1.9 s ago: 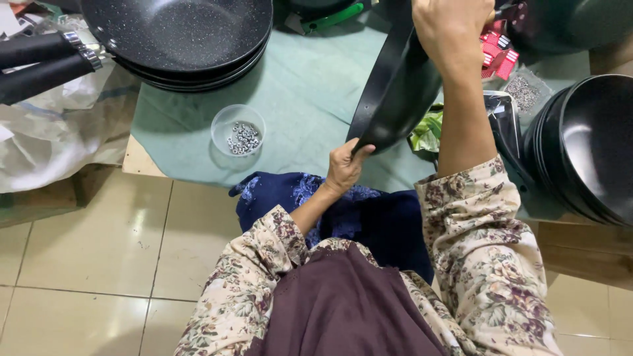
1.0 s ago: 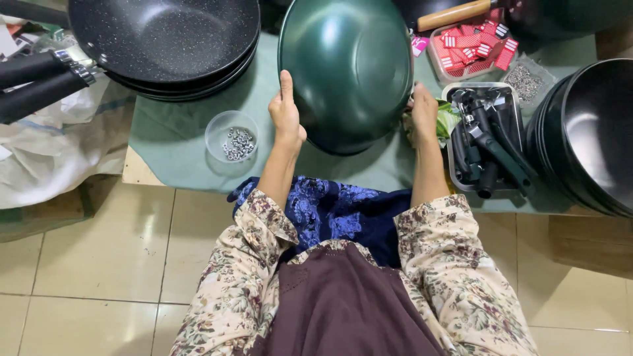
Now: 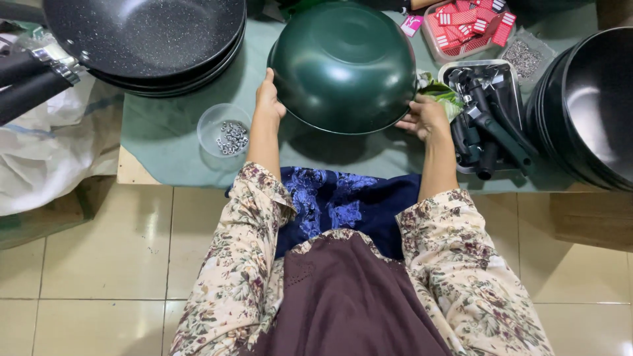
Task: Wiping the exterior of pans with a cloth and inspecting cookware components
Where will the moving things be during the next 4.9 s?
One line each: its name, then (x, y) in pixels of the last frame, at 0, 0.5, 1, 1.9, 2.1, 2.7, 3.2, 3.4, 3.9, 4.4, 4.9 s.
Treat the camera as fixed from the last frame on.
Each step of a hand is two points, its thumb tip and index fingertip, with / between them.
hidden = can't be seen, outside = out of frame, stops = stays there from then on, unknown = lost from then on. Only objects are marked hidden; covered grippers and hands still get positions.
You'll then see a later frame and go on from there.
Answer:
green patterned cloth: (442, 96) (442, 96) (421, 105) (395, 122) (379, 130) (359, 120) (355, 125) (358, 129) (345, 137) stops
left hand: (269, 65)/(280, 70) (306, 78)/(291, 89) (326, 108)/(321, 106) (324, 100)/(319, 104) (325, 101)/(320, 104) (324, 101)/(319, 104) (326, 103)/(320, 105) (326, 109)/(321, 111) (313, 120)/(301, 120) (304, 121)/(288, 115) (319, 124)/(295, 119)
right hand: (408, 104)/(410, 96) (413, 98)/(411, 98) (425, 96)/(423, 92) (402, 122)/(401, 115) (390, 128)/(391, 121) (372, 116)/(373, 114) (357, 132)/(356, 120) (366, 135)/(367, 122) (351, 134)/(361, 121) (349, 131)/(369, 113) (364, 129)/(380, 112)

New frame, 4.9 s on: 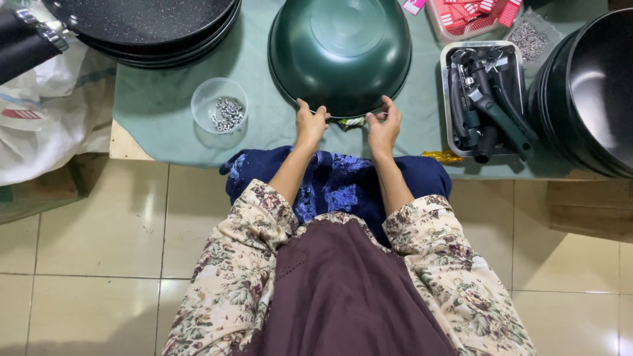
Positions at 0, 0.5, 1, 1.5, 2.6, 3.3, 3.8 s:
dark green pan handle with metal bracket: (502, 120) (502, 120) (499, 105) (493, 113) (507, 98) (480, 92) (386, 48)
left hand: (323, 107)/(298, 102) (362, 101)/(372, 85) (464, 98)/(469, 93) (465, 115)/(466, 108) (453, 104)/(464, 101) (445, 99)/(451, 97) (359, 58)/(369, 46)
right hand: (369, 115)/(385, 96) (408, 87)/(413, 74) (511, 92)/(514, 79) (497, 99)/(506, 83) (493, 92)/(511, 91) (481, 76)/(486, 66) (380, 51)/(388, 20)

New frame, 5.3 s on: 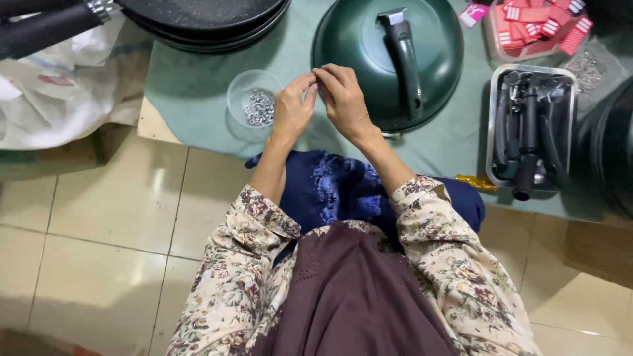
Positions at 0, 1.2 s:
left hand: (314, 86)/(320, 76) (263, 100)/(266, 101)
right hand: (322, 82)/(316, 70) (265, 114)/(266, 106)

